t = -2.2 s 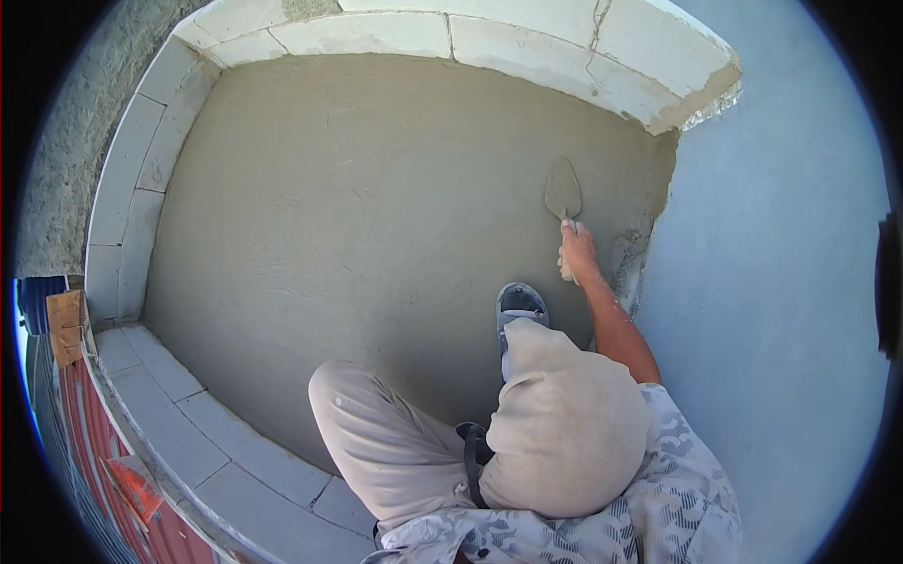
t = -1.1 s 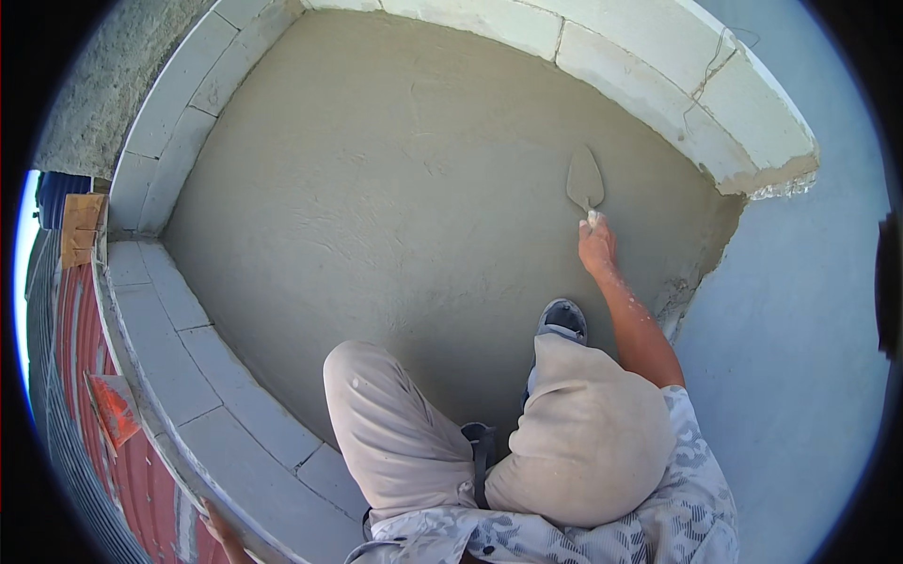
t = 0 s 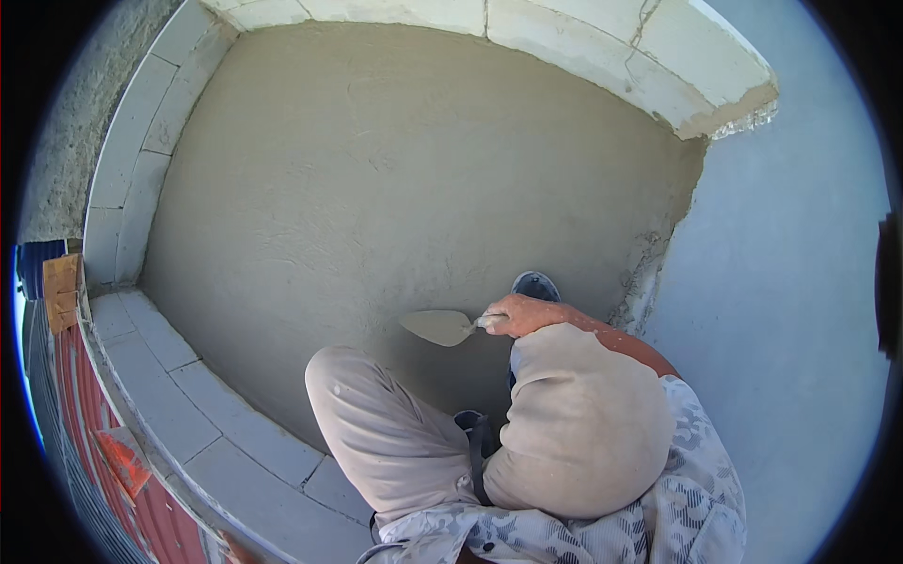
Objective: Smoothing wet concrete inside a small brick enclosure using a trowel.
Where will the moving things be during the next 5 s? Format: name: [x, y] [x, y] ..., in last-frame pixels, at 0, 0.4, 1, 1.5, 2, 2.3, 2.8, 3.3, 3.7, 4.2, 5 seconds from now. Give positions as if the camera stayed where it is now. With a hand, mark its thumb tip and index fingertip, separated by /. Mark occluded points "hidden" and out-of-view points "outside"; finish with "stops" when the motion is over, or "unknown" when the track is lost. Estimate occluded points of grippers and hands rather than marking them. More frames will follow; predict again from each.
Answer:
pointed trowel with wooden handle: [449, 327] [596, 268] [565, 255] [579, 248] [554, 245] [625, 209] [591, 196] [667, 60] [718, 27] [737, 64] [761, 87]
left hand: [219, 527]/[219, 535] [205, 491]/[201, 506] [195, 480]/[190, 494] [197, 479]/[191, 493] [201, 488]/[196, 502] [208, 490]/[203, 505] [226, 526]/[224, 542] [232, 531]/[230, 551] [251, 529]/[221, 519] [242, 528]/[220, 525] unknown
right hand: [492, 328]/[493, 319] [576, 297]/[579, 304] [567, 281]/[563, 289] [580, 271]/[575, 281] [564, 268]/[560, 280] [611, 225]/[604, 236] [601, 219]/[584, 229] [664, 112]/[668, 119] [702, 53]/[715, 64] [700, 90]/[715, 95] [748, 137]/[757, 131]

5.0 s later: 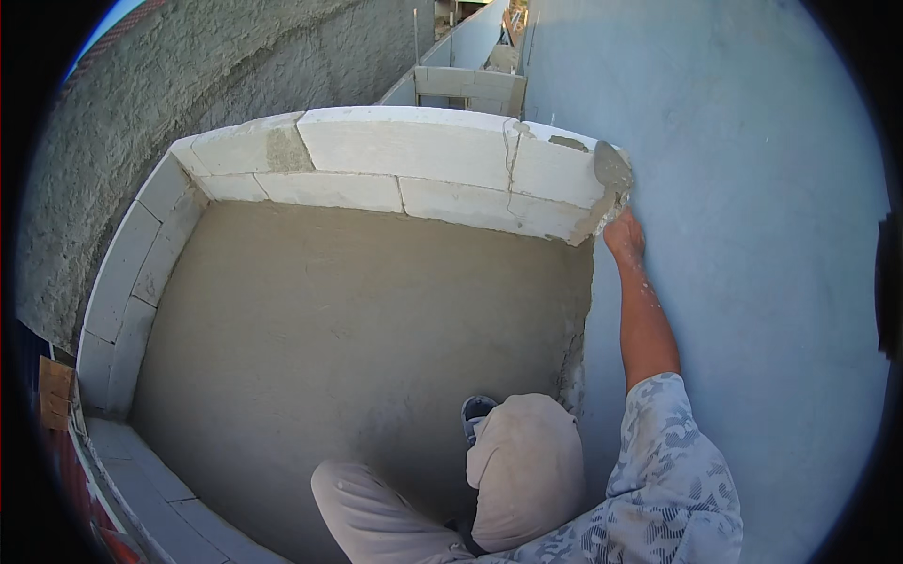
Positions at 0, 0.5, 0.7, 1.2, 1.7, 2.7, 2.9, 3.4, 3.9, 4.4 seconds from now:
pointed trowel with wooden handle: [614, 175] [552, 185] [523, 248] [540, 348] [564, 349] [569, 327] [578, 331] [566, 336] [586, 330] [563, 321]
right hand: [614, 223]/[622, 212] [554, 241]/[564, 226] [528, 299]/[544, 285] [524, 386]/[540, 378] [550, 368]/[552, 376] [553, 347]/[557, 350] [559, 351]/[567, 354] [551, 362]/[564, 363] [562, 357]/[575, 357] [554, 342]/[563, 344]

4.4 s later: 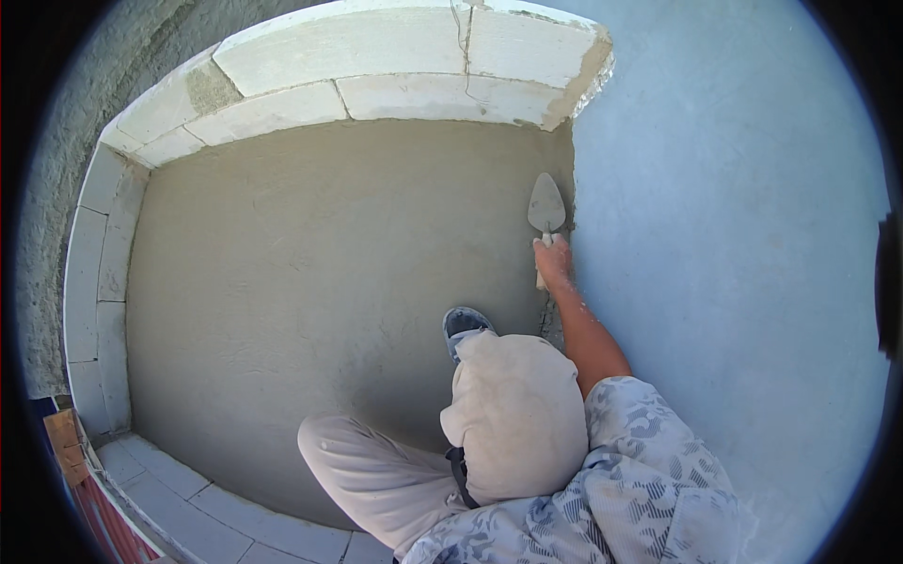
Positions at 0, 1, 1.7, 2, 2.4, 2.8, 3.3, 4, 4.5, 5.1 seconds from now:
pointed trowel with wooden handle: [546, 214] [564, 194] [516, 238] [450, 209] [335, 200] [304, 354] [320, 265] [351, 257] [248, 275] [211, 227]
right hand: [538, 239]/[548, 240] [547, 220]/[557, 222] [525, 277]/[535, 270] [487, 240]/[492, 230] [366, 189]/[361, 171] [337, 350]/[329, 333] [341, 285]/[344, 271] [364, 293]/[369, 273] [291, 293]/[296, 269] [284, 221]/[289, 200]

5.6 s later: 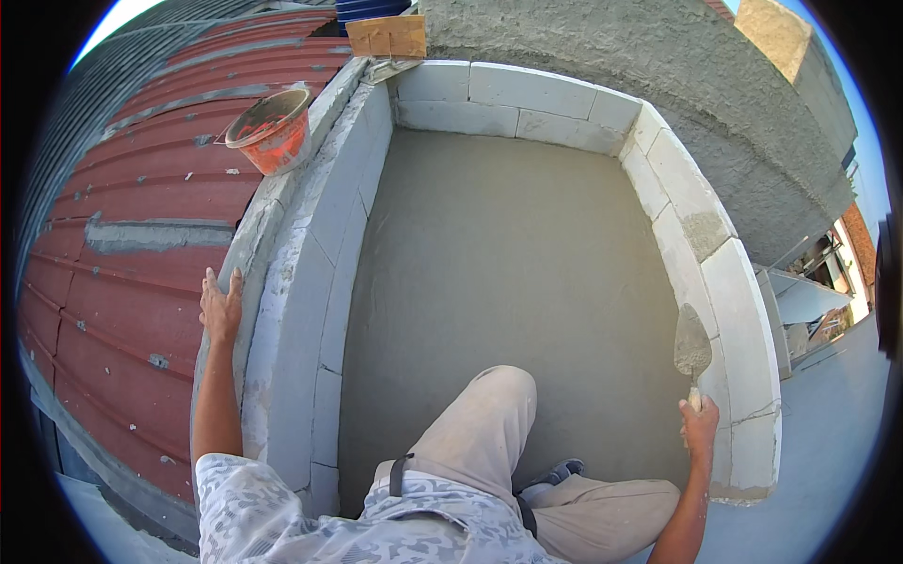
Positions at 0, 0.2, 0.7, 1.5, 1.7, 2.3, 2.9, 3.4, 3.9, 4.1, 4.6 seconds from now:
pointed trowel with wooden handle: [693, 351] [701, 359] [698, 375] [702, 389] [719, 376] [727, 401] [727, 414] [736, 399] [641, 385] [603, 364] [588, 367]
orange mortar bucket: [272, 133] [272, 133] [273, 129] [293, 126] [265, 126] [275, 124] [276, 127] [379, 141] [532, 312] [543, 344] [555, 366]
left hand: [237, 269]/[208, 268] [241, 231]/[219, 233] [243, 127]/[260, 149] [261, 116]/[283, 119] [239, 127]/[256, 140] [242, 127]/[258, 149] [242, 117]/[257, 127] [336, 146]/[340, 148] [503, 289]/[497, 285] [530, 312]/[522, 313] [549, 345]/[536, 345]
right hand: [683, 402]/[690, 408] [690, 406]/[696, 413] [687, 420]/[692, 425] [688, 428]/[697, 427] [696, 430]/[707, 431] [703, 451]/[710, 459] [704, 459]/[707, 466] [707, 453]/[713, 448] [647, 452]/[665, 423] [623, 428]/[625, 399] [601, 397]/[602, 387]

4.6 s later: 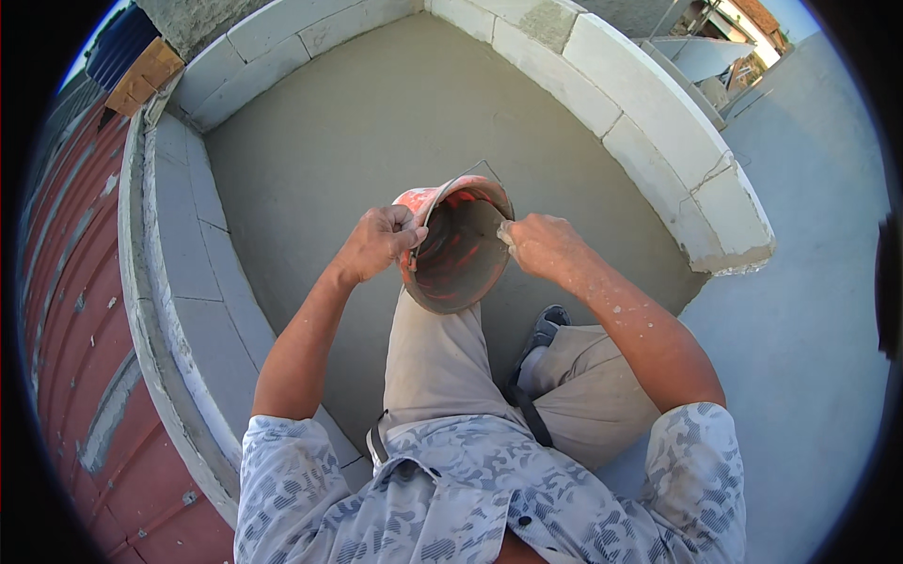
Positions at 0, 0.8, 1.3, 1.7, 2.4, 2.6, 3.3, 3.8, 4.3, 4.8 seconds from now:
pointed trowel with wooden handle: [487, 223] [518, 212] [633, 249] [681, 243] [652, 259] [651, 248] [645, 241] [648, 226] [661, 263] [616, 223]
orange mortar bucket: [453, 243] [434, 213] [369, 202] [308, 243] [303, 258] [306, 250] [304, 252] [300, 257] [296, 262] [315, 241]
left hand: [422, 232]/[408, 242] [380, 224]/[382, 230] [304, 228]/[317, 225] [249, 269]/[265, 262] [239, 276]/[253, 271] [236, 268]/[250, 260] [237, 265]/[251, 259] [231, 274]/[248, 264] [226, 271]/[239, 271] [242, 251]/[258, 244]
right hand: [520, 244]/[517, 233] [586, 253]/[572, 261] [628, 285]/[626, 290] [656, 279]/[662, 278] [641, 277]/[648, 280] [643, 270]/[648, 273] [638, 245]/[636, 252] [646, 244]/[648, 247] [657, 280]/[659, 284] [619, 245]/[616, 248]

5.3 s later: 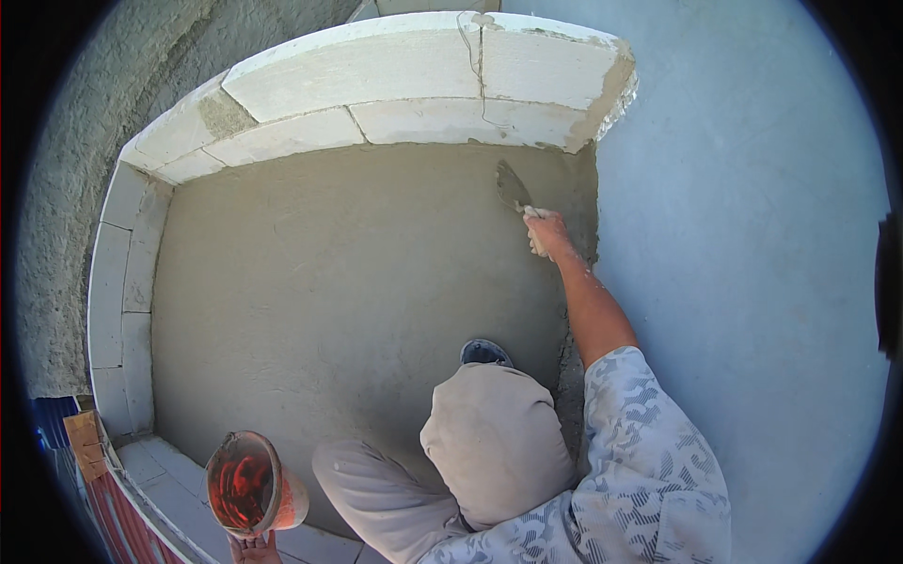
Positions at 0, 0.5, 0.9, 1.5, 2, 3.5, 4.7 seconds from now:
pointed trowel with wooden handle: [518, 196] [428, 264] [486, 235] [542, 251] [552, 250] [585, 185] [417, 293]
orange mortar bucket: [254, 485] [252, 477] [262, 490] [257, 479] [251, 478] [244, 468] [252, 476]
left hand: [228, 535]/[233, 518] [229, 534]/[232, 519] [250, 545]/[248, 529] [241, 538]/[242, 522] [233, 538]/[235, 523] [234, 528]/[232, 510] [236, 536]/[240, 522]
right hand: [534, 213]/[537, 217] [459, 287]/[461, 271] [491, 265]/[497, 254] [534, 285]/[545, 275] [551, 284]/[563, 275] [610, 230]/[612, 211] [453, 300]/[451, 287]

